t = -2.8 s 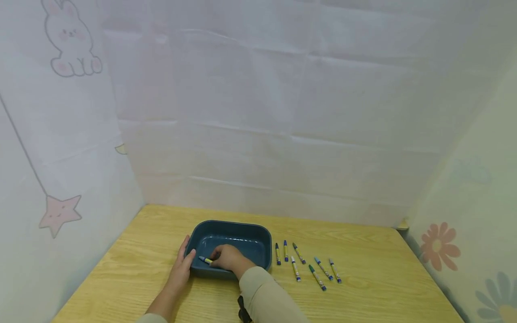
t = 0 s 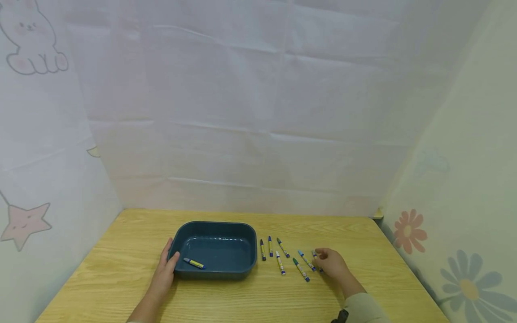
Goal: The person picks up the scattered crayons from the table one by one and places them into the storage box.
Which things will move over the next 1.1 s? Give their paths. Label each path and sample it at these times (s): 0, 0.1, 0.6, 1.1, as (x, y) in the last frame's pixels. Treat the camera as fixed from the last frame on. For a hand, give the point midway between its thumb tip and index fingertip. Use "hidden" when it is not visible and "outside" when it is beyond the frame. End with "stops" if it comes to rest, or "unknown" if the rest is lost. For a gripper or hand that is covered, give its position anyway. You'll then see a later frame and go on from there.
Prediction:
lavender crayon: (317, 259) (317, 259) (315, 255) (297, 234)
right hand: (321, 258) (321, 259) (320, 255) (300, 235)

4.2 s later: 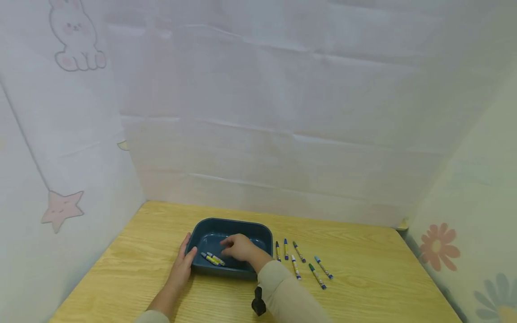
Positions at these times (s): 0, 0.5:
right hand: (225, 251) (248, 239)

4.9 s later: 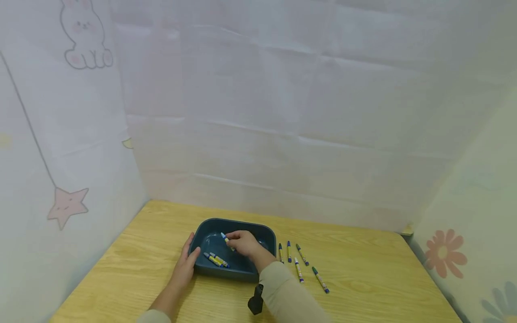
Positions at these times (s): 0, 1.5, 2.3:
light blue crayon: (227, 240) (218, 255) (218, 255)
right hand: (230, 242) (233, 245) (285, 240)

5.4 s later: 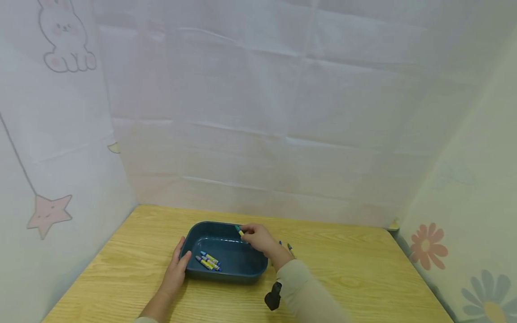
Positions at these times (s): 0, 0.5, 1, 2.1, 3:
green crayon: (242, 233) (219, 249) (215, 257) stops
right hand: (245, 235) (222, 252) (218, 259) (251, 236) (296, 245)

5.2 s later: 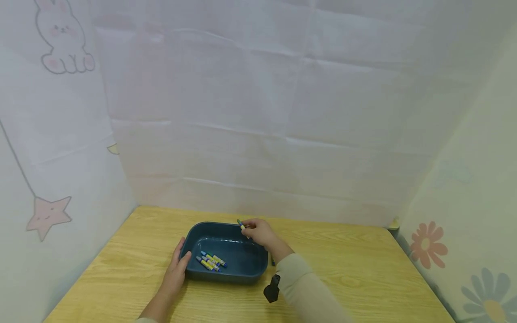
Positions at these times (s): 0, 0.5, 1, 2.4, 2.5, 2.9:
dark green crayon: (243, 228) (224, 247) (217, 255) stops
right hand: (246, 229) (227, 249) (221, 258) (258, 237) (265, 238) (287, 251)

